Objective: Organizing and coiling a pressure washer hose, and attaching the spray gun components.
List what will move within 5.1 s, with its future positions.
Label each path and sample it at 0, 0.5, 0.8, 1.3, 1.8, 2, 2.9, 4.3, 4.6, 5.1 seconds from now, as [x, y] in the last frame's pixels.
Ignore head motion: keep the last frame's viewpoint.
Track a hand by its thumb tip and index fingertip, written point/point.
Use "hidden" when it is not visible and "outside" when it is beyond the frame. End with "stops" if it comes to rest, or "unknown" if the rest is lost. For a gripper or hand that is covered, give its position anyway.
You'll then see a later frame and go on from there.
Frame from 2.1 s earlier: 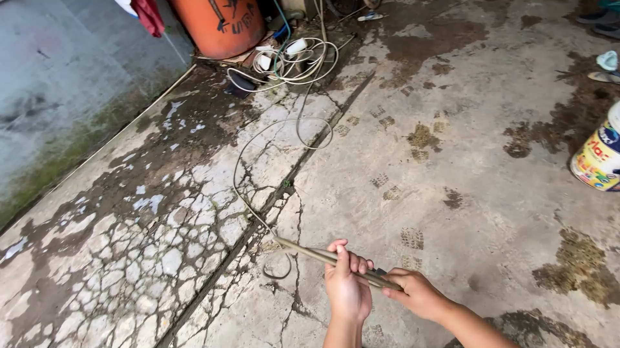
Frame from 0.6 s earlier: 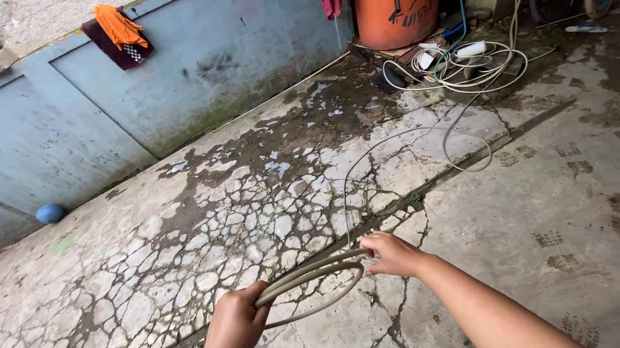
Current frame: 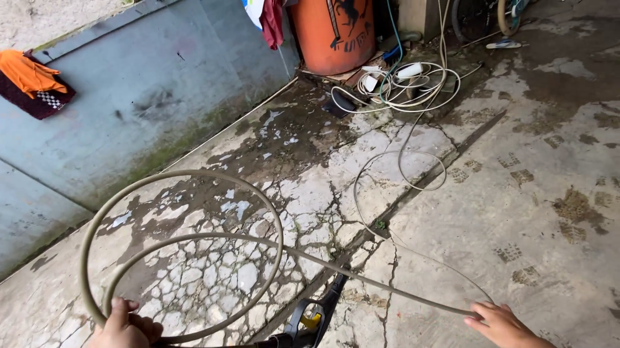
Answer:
grey-beige pressure washer hose: [189, 242] [308, 196] [352, 200] [386, 208] [379, 211] [350, 191] [331, 166] [365, 165] [379, 180] [339, 193]
black spray gun with yellow trigger: [312, 319] [324, 257] [369, 267] [348, 267] [325, 267] [327, 245] [324, 251] [367, 233] [455, 266] [319, 241]
left hand: [117, 298]/[137, 306] [302, 198]/[309, 207] [363, 212]/[365, 218] [380, 228]/[378, 235] [347, 226]/[341, 228] [292, 204]/[294, 208] [294, 194]/[295, 210] [337, 157]/[341, 170] [361, 187]/[359, 202] [379, 209]/[376, 210]

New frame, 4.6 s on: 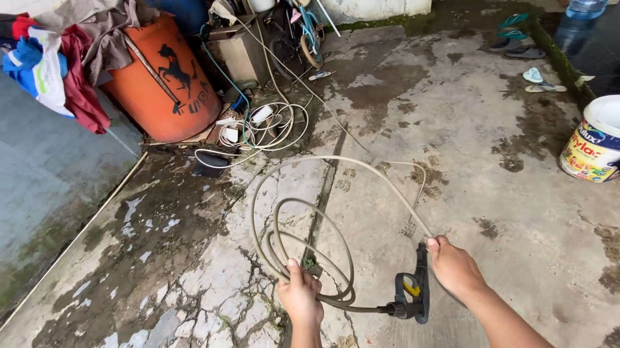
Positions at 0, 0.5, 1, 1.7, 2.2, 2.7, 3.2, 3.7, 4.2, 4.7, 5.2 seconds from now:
grey-beige pressure washer hose: [305, 242] [270, 277] [296, 260] [269, 273] [288, 282] [335, 256] [336, 264] [282, 295] [268, 198] [316, 162] [317, 130]
black spray gun with yellow trigger: [414, 290] outside outside [329, 336] [346, 277] [348, 290] [343, 276] [284, 334] [272, 192] [346, 182] [332, 153]
left hand: [291, 260]/[298, 277] [319, 271]/[317, 273] [323, 276]/[323, 278] [335, 278]/[306, 262] [254, 300]/[262, 300] [341, 315]/[357, 319] [380, 291]/[380, 298] [255, 246]/[261, 258] [277, 230]/[265, 229] [311, 167]/[312, 163] [281, 148]/[262, 121]
right hand: [431, 237]/[434, 252] [370, 323]/[366, 313] outside/[361, 335] [363, 296]/[368, 302] [347, 270]/[342, 277] [359, 262]/[368, 243] [343, 264]/[341, 245] [342, 339]/[333, 315] [335, 255]/[335, 242] [326, 170]/[327, 157] [355, 129]/[351, 122]

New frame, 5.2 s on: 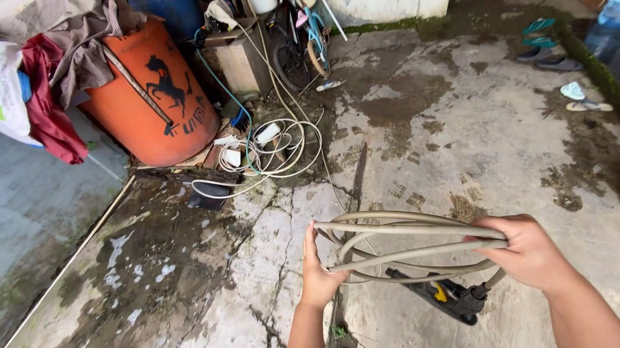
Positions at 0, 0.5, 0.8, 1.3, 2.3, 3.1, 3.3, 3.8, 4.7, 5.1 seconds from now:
grey-beige pressure washer hose: [407, 244] [417, 229] [414, 239] [373, 180] [222, 255] [196, 254] [195, 250] [293, 247] [329, 130] [322, 114]
black spray gun with yellow trigger: [444, 295] [417, 292] [401, 307] [394, 246] hidden [294, 278] [288, 270] [313, 230] [354, 164] [348, 143]
left hand: [347, 267]/[314, 221] [354, 227]/[353, 225] [359, 229]/[366, 217] [332, 175]/[336, 169] [206, 223]/[169, 231] [118, 241]/[111, 238] [126, 238]/[118, 232] [239, 232]/[247, 234] [323, 124]/[324, 110] [323, 111]/[319, 108]
right hand: [474, 248]/[463, 233] [475, 232]/[471, 231] [460, 245]/[459, 247] [466, 237]/[473, 239] [211, 232]/[203, 184] [350, 276]/[351, 265] [414, 258]/[414, 245] [433, 150]/[436, 131] [350, 124]/[331, 111] [339, 89]/[329, 80]

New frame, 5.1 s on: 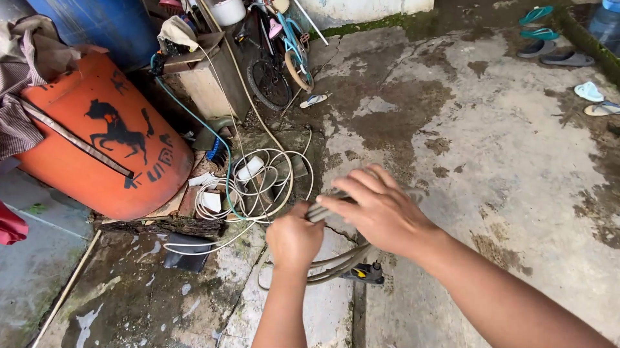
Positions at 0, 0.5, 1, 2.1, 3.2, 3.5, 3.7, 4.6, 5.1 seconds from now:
grey-beige pressure washer hose: [320, 242] [270, 108] [211, 38] [154, 76] [232, 100] [232, 105] [221, 72] [132, 112] [207, 118]
black spray gun with yellow trigger: [363, 274] [320, 184] [235, 117] [289, 179] [242, 143] [246, 152] [225, 121] [109, 169] [176, 153]
left hand: [320, 221]/[312, 213] [214, 123]/[214, 127] [140, 28]/[138, 29] [90, 79]/[91, 85] [159, 124]/[201, 124] [208, 121]/[204, 125] [202, 97]/[191, 103] [69, 144]/[67, 140] [167, 138]/[161, 127]
right hand: [345, 212]/[326, 201] [287, 242]/[283, 211] [314, 136]/[314, 136] [294, 159]/[295, 159] [300, 114]/[293, 125] [305, 130]/[295, 139] [287, 153]/[278, 163] [324, 160]/[322, 160] [300, 70]/[298, 64]

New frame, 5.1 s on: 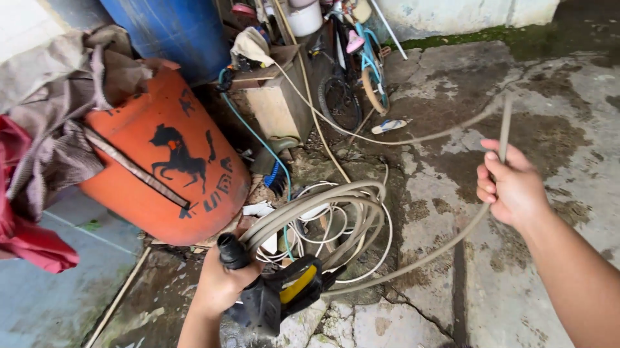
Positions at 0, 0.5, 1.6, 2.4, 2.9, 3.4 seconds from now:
grey-beige pressure washer hose: [325, 227] [458, 117] outside [433, 4] outside outside
black spray gun with yellow trigger: [276, 290] [395, 135] outside [418, 21] [411, 15] [372, 11]
left hand: [263, 261]/[255, 238] [389, 139]/[393, 120] outside [409, 16]/[401, 2] [403, 13]/[395, 7] [359, 7]/[346, 3]
right hand: [487, 158]/[480, 145] [517, 102]/[501, 84] outside outside outside [389, 53]/[385, 49]

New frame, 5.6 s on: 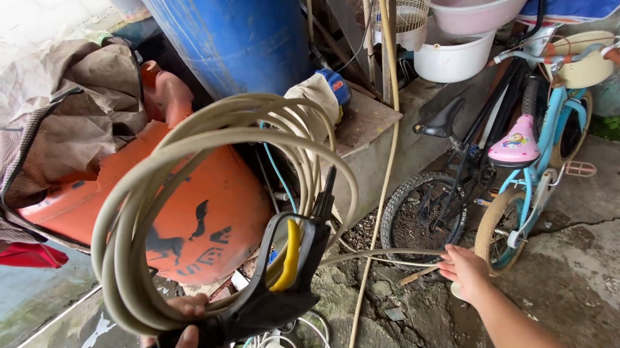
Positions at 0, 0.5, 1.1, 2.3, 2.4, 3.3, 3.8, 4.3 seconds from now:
grey-beige pressure washer hose: [218, 198] [327, 210] [389, 210] [335, 163] [326, 155] [334, 192] [324, 187] [307, 175]
black spray gun with yellow trigger: [266, 290] [332, 289] [341, 266] [338, 207] [338, 204] [341, 207] [345, 201] [330, 196]
left hand: [190, 328]/[175, 317] [273, 297]/[274, 281] [331, 262]/[326, 226] [337, 199]/[325, 180] [326, 191]/[310, 178] [336, 189]/[338, 198] [328, 187]/[335, 194] [325, 182]/[312, 180]
right hand: [447, 247]/[449, 249] [555, 241]/[567, 265] [577, 130]/[565, 133] [352, 120]/[346, 116] [345, 133]/[348, 127] [363, 221]/[344, 198] [357, 231]/[343, 191] [335, 226]/[340, 168]

